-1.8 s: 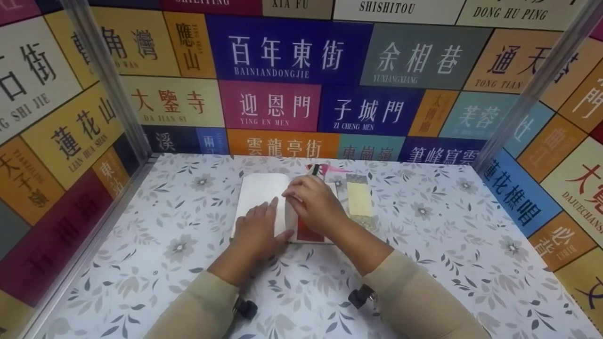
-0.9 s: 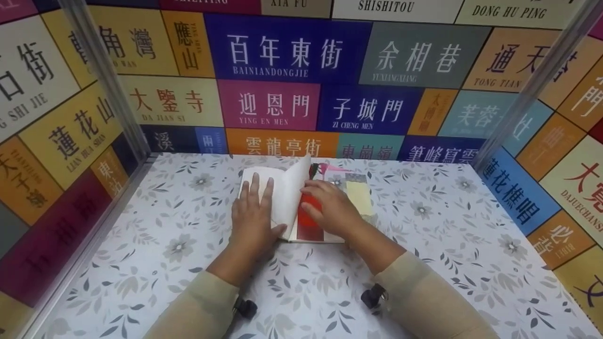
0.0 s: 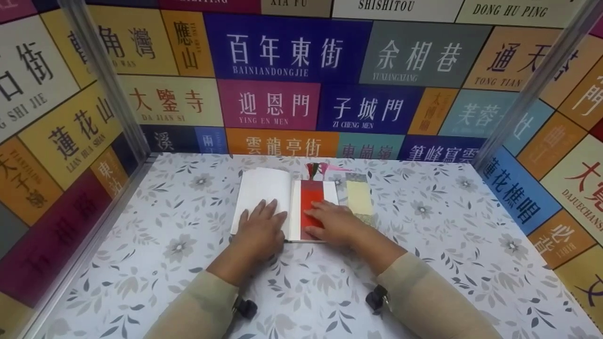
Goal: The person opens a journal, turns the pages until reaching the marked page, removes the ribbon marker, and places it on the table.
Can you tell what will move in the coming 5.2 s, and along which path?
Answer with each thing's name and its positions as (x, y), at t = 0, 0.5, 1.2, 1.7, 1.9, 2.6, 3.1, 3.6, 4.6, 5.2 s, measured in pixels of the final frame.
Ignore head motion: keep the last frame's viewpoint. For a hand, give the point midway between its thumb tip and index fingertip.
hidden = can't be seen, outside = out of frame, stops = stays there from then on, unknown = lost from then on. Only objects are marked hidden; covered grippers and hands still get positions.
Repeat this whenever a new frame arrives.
red bookmark with tassel: (312, 209) (320, 210) (332, 209) (329, 208) (331, 208) (343, 197) (374, 179) (388, 184) (385, 201) (383, 199)
right hand: (310, 217) (319, 219) (334, 213) (344, 206) (349, 202) (361, 190) (390, 175) (404, 179) (405, 194) (380, 190)

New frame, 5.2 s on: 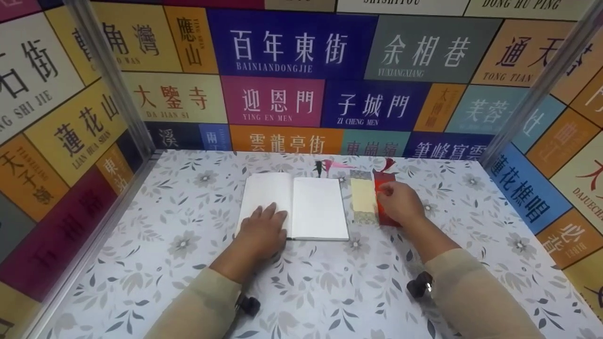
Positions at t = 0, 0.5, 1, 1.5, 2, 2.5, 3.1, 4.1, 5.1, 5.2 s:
right hand: (385, 187) (362, 197) (338, 222) (337, 231) (341, 229) (340, 224) (340, 215) (315, 195) (320, 195) (321, 196)

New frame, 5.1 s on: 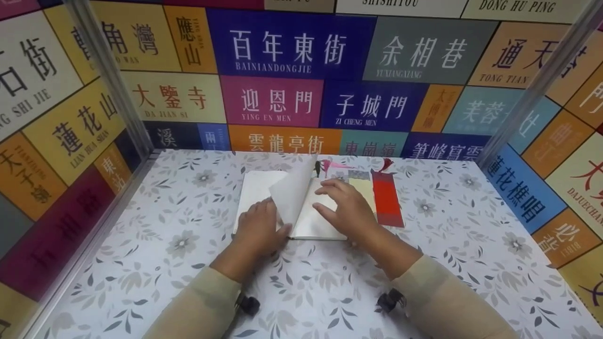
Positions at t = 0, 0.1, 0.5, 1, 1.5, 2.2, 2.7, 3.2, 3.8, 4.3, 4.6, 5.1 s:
left hand: (288, 209) (286, 202) (287, 196) (296, 210) (294, 213) (294, 216) unknown
right hand: (318, 194) (320, 196) (326, 203) (329, 210) (333, 224) (335, 227) (338, 224) (338, 213) (335, 203) (332, 199) (330, 196) (320, 192)

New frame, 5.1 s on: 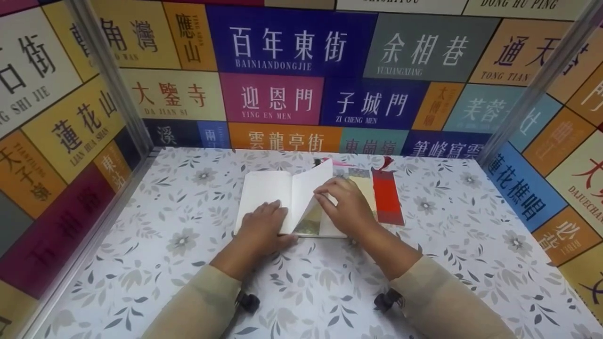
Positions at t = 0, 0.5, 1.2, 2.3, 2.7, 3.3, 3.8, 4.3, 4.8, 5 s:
pale yellow bookmark with green tassel: (310, 218) (310, 218) (310, 218) (311, 203) (319, 204) (327, 203) (329, 204) stops
left hand: (298, 218) (298, 216) (288, 197) (297, 213) stops
right hand: (320, 190) (311, 187) (314, 186) (314, 214) (322, 214) (332, 216) (339, 206) (347, 200) stops

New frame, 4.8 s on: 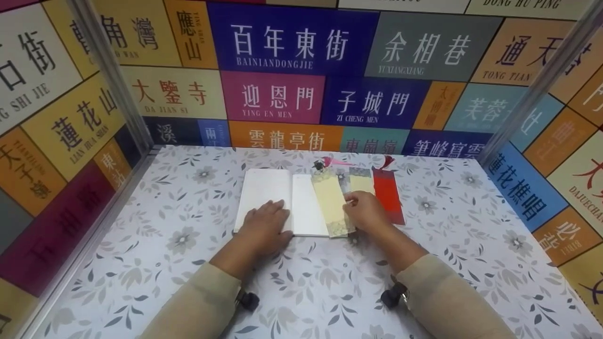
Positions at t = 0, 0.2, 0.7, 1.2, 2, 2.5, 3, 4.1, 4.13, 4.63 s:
pale yellow bookmark with green tassel: (333, 202) (334, 202) (357, 186) (393, 174) (415, 196) stops
right hand: (350, 199) (352, 197) (374, 182) (410, 175) (432, 196) (435, 199) (425, 193) (367, 202) (366, 203) (347, 215)

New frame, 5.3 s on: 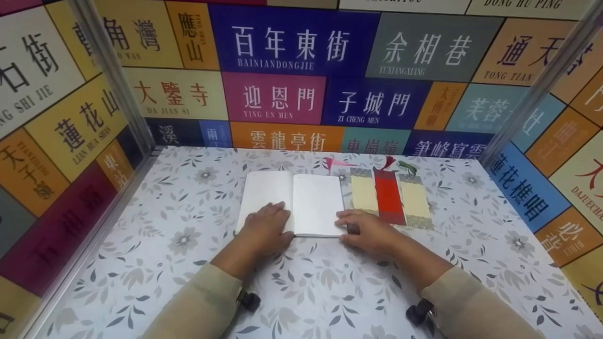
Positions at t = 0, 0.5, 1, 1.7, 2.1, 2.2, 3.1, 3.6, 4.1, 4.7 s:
right hand: (342, 227) (342, 228) (344, 226) (345, 211) (339, 202) (335, 200) (314, 192) (318, 198) (329, 210) (332, 216)

